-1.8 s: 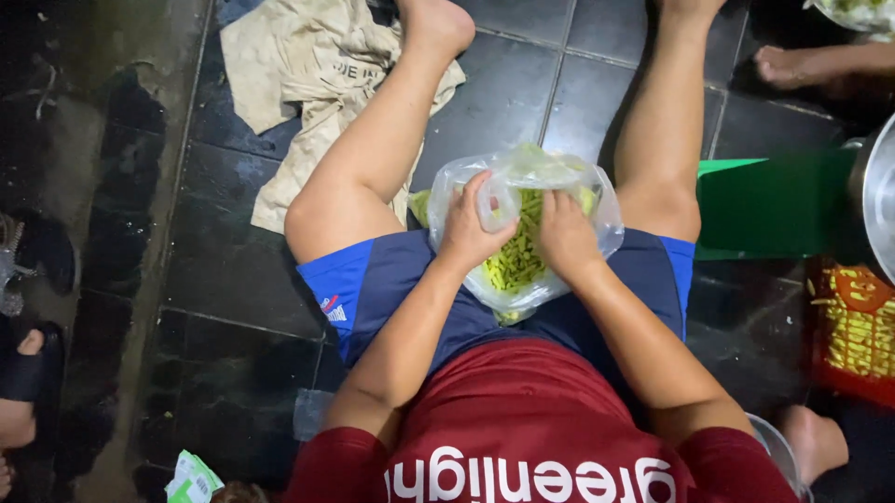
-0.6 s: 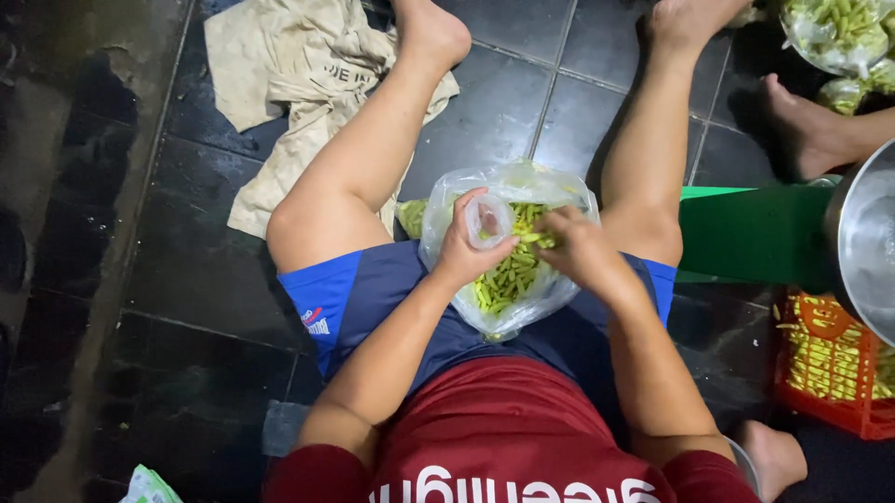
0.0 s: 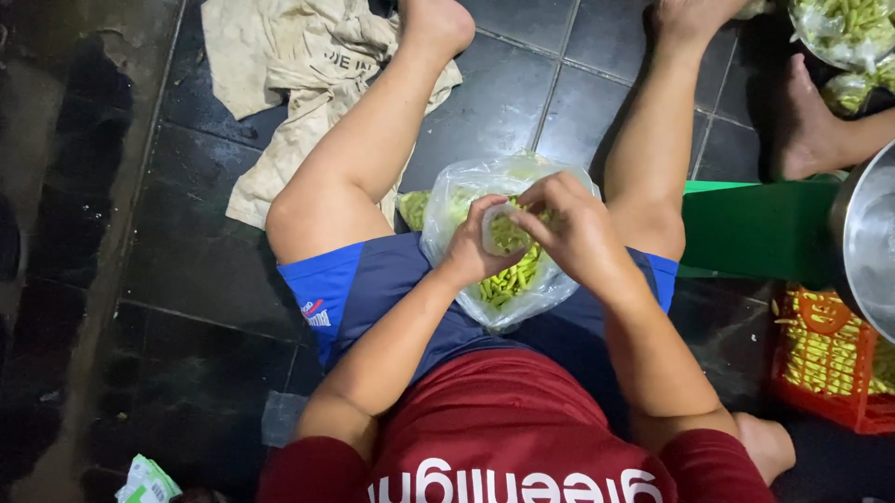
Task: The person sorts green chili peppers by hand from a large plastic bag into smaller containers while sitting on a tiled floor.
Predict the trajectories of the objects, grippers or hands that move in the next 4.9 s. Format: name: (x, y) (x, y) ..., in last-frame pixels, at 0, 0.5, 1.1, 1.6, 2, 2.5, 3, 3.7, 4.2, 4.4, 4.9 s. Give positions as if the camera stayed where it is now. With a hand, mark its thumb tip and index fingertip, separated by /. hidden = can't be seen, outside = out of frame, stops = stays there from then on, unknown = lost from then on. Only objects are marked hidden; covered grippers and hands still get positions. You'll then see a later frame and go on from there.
handful of green chili peppers: (531, 217) (517, 226) (504, 234) (492, 223) (500, 224) (513, 231) hidden hidden hidden hidden hidden
left hand: (530, 251)/(504, 195) (525, 250)/(498, 194) (529, 251)/(496, 197) (519, 249)/(492, 195) (516, 251)/(496, 194) (502, 235)/(495, 217) (497, 229)/(496, 220) (497, 230)/(495, 218) (495, 225)/(493, 214) stops
right hand: (510, 219)/(519, 204) (530, 225)/(524, 198) (540, 230)/(543, 222) (494, 243)/(496, 240) (518, 236)/(519, 223) (535, 231)/(538, 217) (513, 244)/(501, 245) (498, 289)/(508, 267) (496, 267)/(489, 253) (511, 281)/(501, 259) (525, 257)/(524, 243)

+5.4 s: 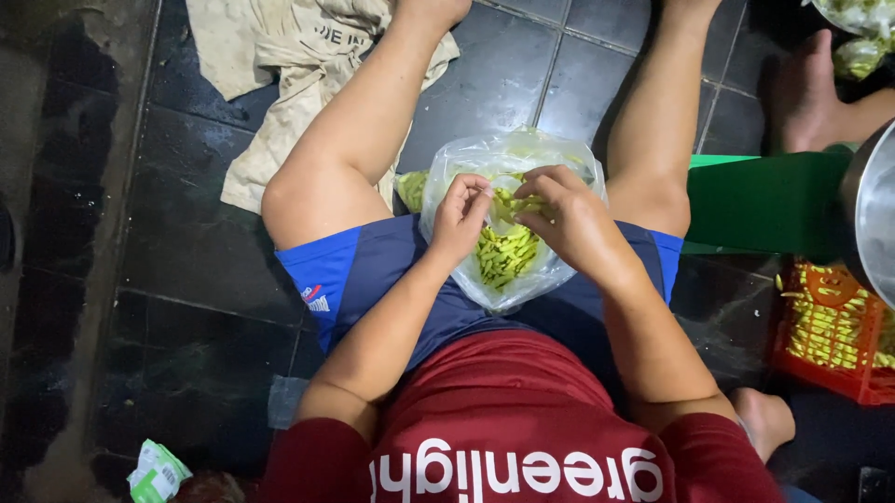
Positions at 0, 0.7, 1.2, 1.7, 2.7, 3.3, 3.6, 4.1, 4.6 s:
small clear plastic bag: (503, 204) (503, 205) (507, 207) (511, 204) (542, 203) (560, 194) (545, 197) (503, 205) (522, 269)
left hand: (488, 193)/(487, 189) (485, 192)/(487, 185) (497, 201)/(487, 190) (477, 213)/(478, 161) (518, 239)/(507, 210) (528, 244)/(512, 207) (519, 230)/(504, 194) (491, 180)/(517, 201) (509, 290)/(540, 239)
right hand: (519, 223)/(518, 197) (533, 215)/(514, 153) (527, 208)/(529, 189) (549, 204)/(545, 184) (700, 159)/(716, 125) (686, 227)/(686, 138) (553, 173)/(543, 195) (499, 250)/(487, 246) (521, 247)/(511, 250)

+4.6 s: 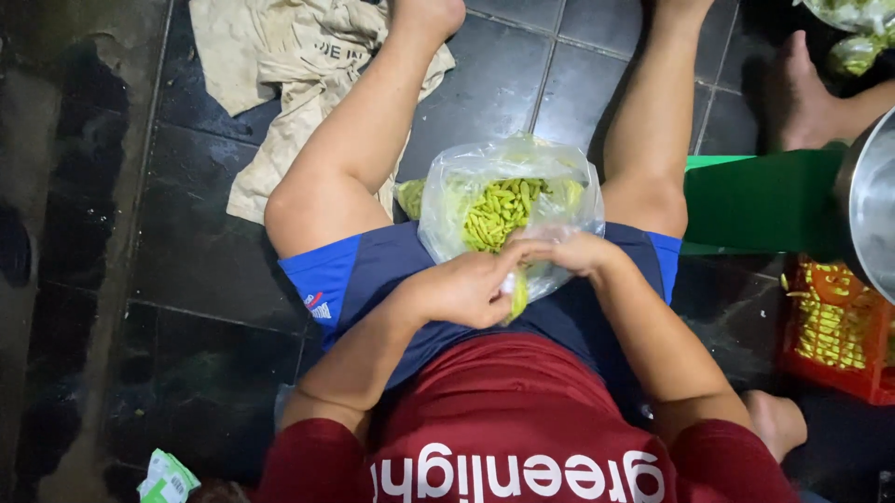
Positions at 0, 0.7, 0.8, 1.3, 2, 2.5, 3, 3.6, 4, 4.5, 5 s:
small clear plastic bag: (520, 277) (530, 271) (525, 267) (505, 258) (510, 257) (513, 261) (513, 270) (549, 220) hidden hidden hidden
left hand: (506, 297)/(535, 247) (511, 270)/(497, 188) (507, 263)/(488, 184) (503, 243)/(481, 179) (515, 251)/(511, 232) (512, 252)/(508, 238) (502, 252)/(492, 250) (470, 203)/(457, 181) (460, 199)/(445, 169) (459, 192)/(458, 175) (451, 190)/(451, 177)
right hand: (520, 255)/(511, 259) (517, 243)/(515, 240) (518, 241)/(516, 238) (515, 248)/(524, 213) (512, 241)/(523, 234) (512, 238)/(527, 240) (528, 276)/(515, 233) (561, 226)/(560, 216) (783, 76)/(821, 50) (657, 313)/(686, 312) (649, 299)/(672, 288)

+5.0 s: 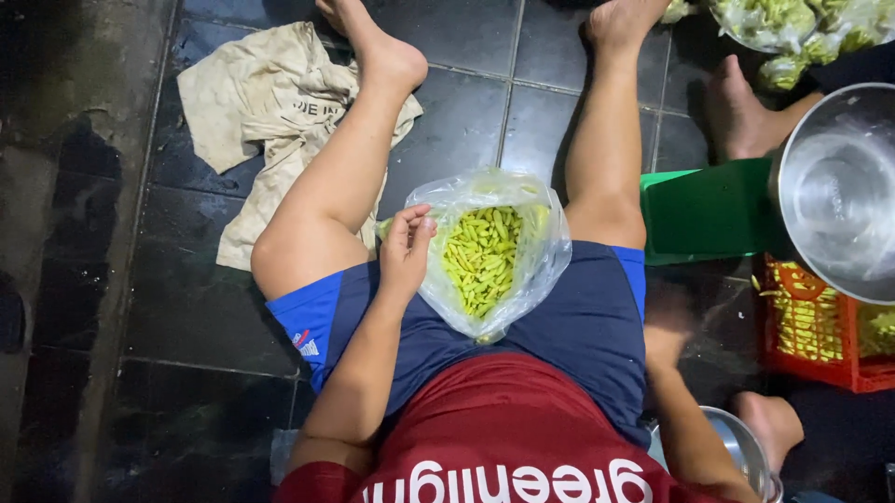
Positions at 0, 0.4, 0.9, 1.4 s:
right hand: (637, 313)/(656, 300) (644, 253)/(643, 261) (635, 155)/(621, 171) (647, 307)/(675, 291)

